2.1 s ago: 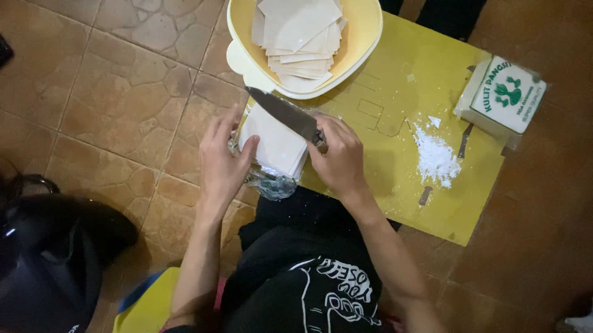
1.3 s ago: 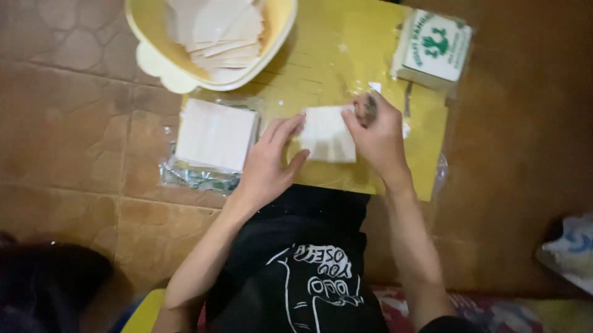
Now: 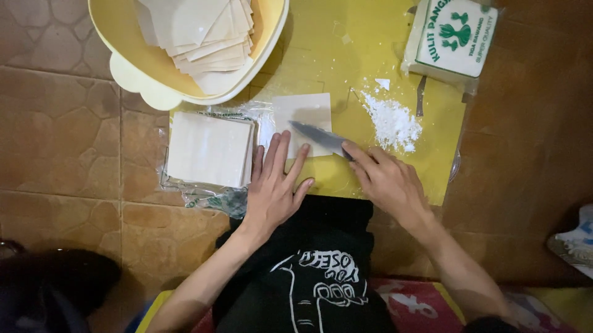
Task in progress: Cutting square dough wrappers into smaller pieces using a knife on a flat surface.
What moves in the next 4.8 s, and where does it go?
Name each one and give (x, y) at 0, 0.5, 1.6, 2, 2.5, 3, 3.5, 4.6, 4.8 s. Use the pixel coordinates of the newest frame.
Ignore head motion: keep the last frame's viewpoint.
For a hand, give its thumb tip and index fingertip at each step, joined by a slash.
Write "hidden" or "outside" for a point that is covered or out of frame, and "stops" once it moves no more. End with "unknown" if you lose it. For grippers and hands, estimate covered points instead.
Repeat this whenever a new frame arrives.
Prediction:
kitchen knife: (331, 142) (332, 145) (342, 141) (339, 147) (344, 141) (341, 144) (361, 134) (350, 136) (351, 139)
single square dough wrapper: (303, 125) (302, 127) (328, 127) (329, 132) (329, 131) (329, 132) (322, 132) stops
left hand: (316, 179)/(309, 145) (320, 176)/(312, 147) (326, 177)/(325, 151) (325, 178)/(325, 155) (325, 179)/(325, 155) (325, 178)/(325, 155) (326, 179)/(327, 151) (320, 176)/(312, 151) (320, 177)/(311, 151)
right hand: (351, 163)/(349, 151) (354, 178)/(342, 156) (358, 177)/(349, 157) (355, 182)/(348, 161) (358, 178)/(350, 157) (356, 179)/(348, 159) (374, 172)/(367, 149) (362, 173)/(354, 150) (363, 174)/(355, 153)

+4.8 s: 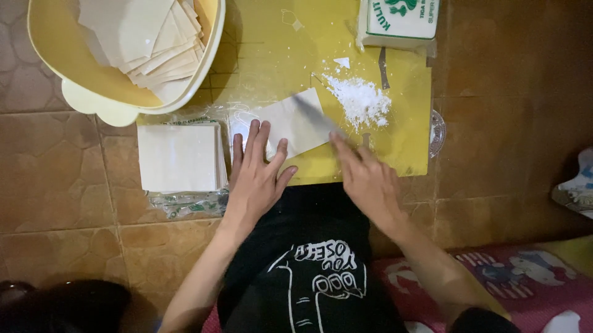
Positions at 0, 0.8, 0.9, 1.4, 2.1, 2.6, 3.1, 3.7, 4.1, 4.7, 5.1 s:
kitchen knife: (322, 123) (318, 118) (309, 125) (312, 123) (319, 131) (329, 133) (350, 120) (324, 140) (340, 132) (376, 112) (344, 126)
single square dough wrapper: (292, 124) (292, 125) (292, 125) (303, 121) (306, 119) (305, 120) (300, 120) (292, 123) (294, 123) (299, 129) (285, 124)
left hand: (298, 167)/(286, 143) (300, 166)/(287, 142) (300, 168)/(290, 141) (326, 169)/(306, 137) (310, 170)/(303, 137) (309, 170)/(304, 137) (309, 168)/(303, 138) (298, 163)/(283, 143) (298, 156)/(286, 138) (263, 116)/(269, 102) (301, 164)/(304, 141)
right hand: (341, 155)/(330, 136) (341, 154)/(328, 133) (333, 156)/(319, 136) (333, 153)/(320, 134) (339, 165)/(329, 146) (347, 169)/(337, 148) (364, 157)/(356, 132) (341, 181)/(332, 155) (357, 170)/(348, 141) (389, 155)/(383, 129) (363, 161)/(354, 139)

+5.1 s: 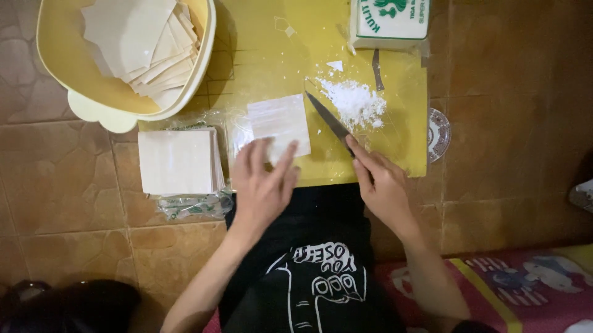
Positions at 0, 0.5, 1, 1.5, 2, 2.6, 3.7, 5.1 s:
kitchen knife: (337, 128) (340, 130) (316, 136) (315, 131) (309, 131) (315, 121) (334, 118) (311, 125)
left hand: (295, 166)/(297, 143) (287, 150)/(283, 147) (304, 171)/(299, 144) (303, 169)/(298, 144) (303, 170)/(298, 144) (303, 170)/(298, 144) (302, 168)/(300, 141) (295, 167)/(283, 141)
right hand: (357, 162)/(347, 141) (361, 163)/(350, 142) (335, 171)/(326, 149) (333, 167)/(325, 145) (327, 166)/(318, 144) (331, 157)/(324, 136) (347, 151)/(339, 126) (328, 160)/(319, 139)

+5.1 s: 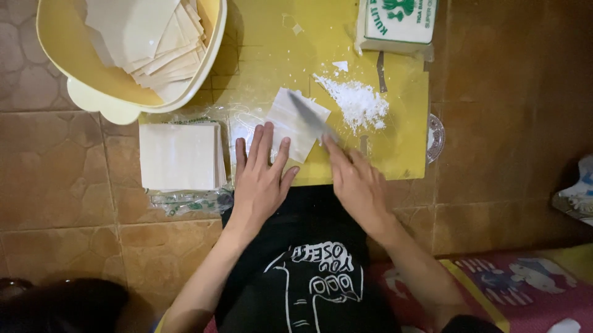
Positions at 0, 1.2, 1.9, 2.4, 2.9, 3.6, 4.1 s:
kitchen knife: (317, 124) (311, 141) (312, 135) (324, 125) (322, 125) (317, 142) (311, 147)
single square dough wrapper: (296, 125) (296, 138) (295, 137) (295, 137) (294, 137) (293, 128) (292, 122)
right hand: (333, 159)/(324, 139) (329, 178)/(319, 156) (331, 172)/(321, 149) (338, 161)/(331, 139) (336, 163)/(330, 138) (332, 176)/(322, 152) (328, 183)/(318, 158)

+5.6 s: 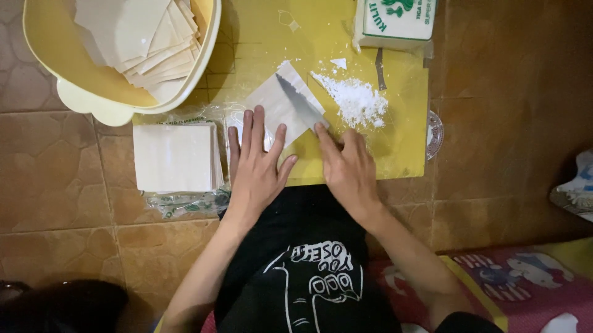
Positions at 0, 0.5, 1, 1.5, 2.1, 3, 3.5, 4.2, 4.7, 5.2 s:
kitchen knife: (307, 110) (312, 109) (311, 109) (314, 106) (306, 110) (320, 108) (303, 129) (318, 109) (306, 119) (305, 115)
single square dough wrapper: (284, 105) (283, 105) (283, 105) (283, 105) (283, 105) (284, 112) (288, 124) (289, 122) (289, 115) (289, 114)
left hand: (298, 154)/(285, 126) (298, 153)/(284, 128) (298, 154)/(284, 128) (298, 154)/(283, 128) (297, 153)/(284, 129) (300, 161)/(291, 135) (308, 169)/(300, 141) (307, 169)/(301, 140) (300, 166)/(295, 137) (300, 165)/(295, 136)
right hand: (325, 147)/(318, 129) (330, 144)/(324, 129) (327, 146)/(321, 130) (331, 142)/(324, 125) (324, 146)/(317, 129) (337, 143)/(330, 126) (324, 158)/(315, 145) (339, 143)/(330, 128) (328, 148)/(317, 136) (327, 143)/(319, 132)

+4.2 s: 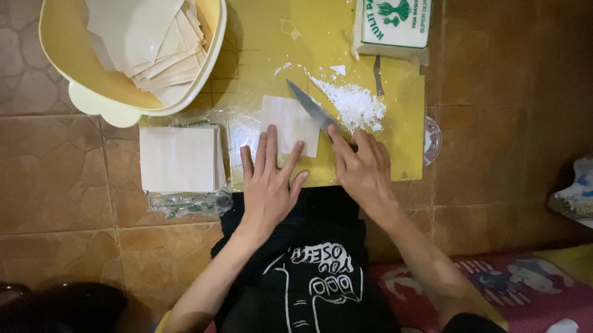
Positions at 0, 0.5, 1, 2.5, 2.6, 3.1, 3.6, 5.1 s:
kitchen knife: (319, 114) (307, 123) (306, 119) (307, 119) (310, 117) (324, 104) (303, 141) (313, 131)
left hand: (307, 172)/(302, 143) (301, 169)/(296, 141) (301, 167)/(296, 140) (302, 169)/(295, 143) (302, 169)/(295, 144) (301, 169)/(296, 142) (289, 167)/(281, 150) (300, 168)/(290, 145)
right hand: (339, 146)/(330, 132) (328, 151)/(318, 140) (327, 147)/(320, 136) (329, 148)/(319, 135) (331, 145)/(322, 131) (342, 134)/(334, 119) (323, 170)/(313, 156) (331, 162)/(324, 149)

